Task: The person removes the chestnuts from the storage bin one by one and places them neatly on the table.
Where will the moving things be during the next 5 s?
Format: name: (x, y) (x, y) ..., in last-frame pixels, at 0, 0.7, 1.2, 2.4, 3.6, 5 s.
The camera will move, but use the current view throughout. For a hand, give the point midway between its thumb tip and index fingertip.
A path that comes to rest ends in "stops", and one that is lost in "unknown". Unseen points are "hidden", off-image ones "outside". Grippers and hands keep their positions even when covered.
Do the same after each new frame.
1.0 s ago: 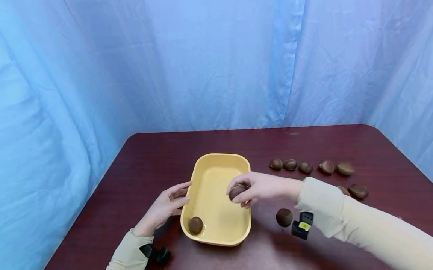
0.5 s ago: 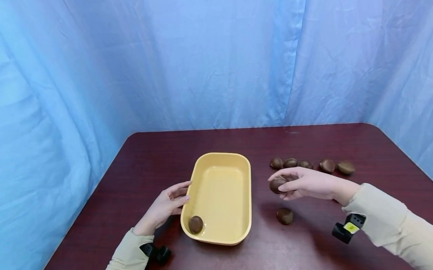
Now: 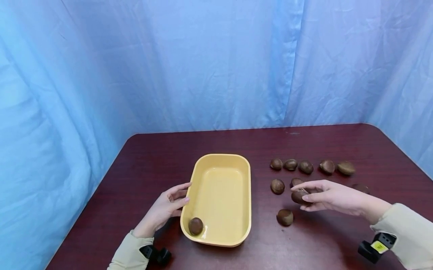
brown chestnut: (301, 197) (308, 206) (305, 211) (305, 214) hidden hidden
right hand: (299, 191) (304, 204) (304, 212) (274, 194) (199, 217) unknown

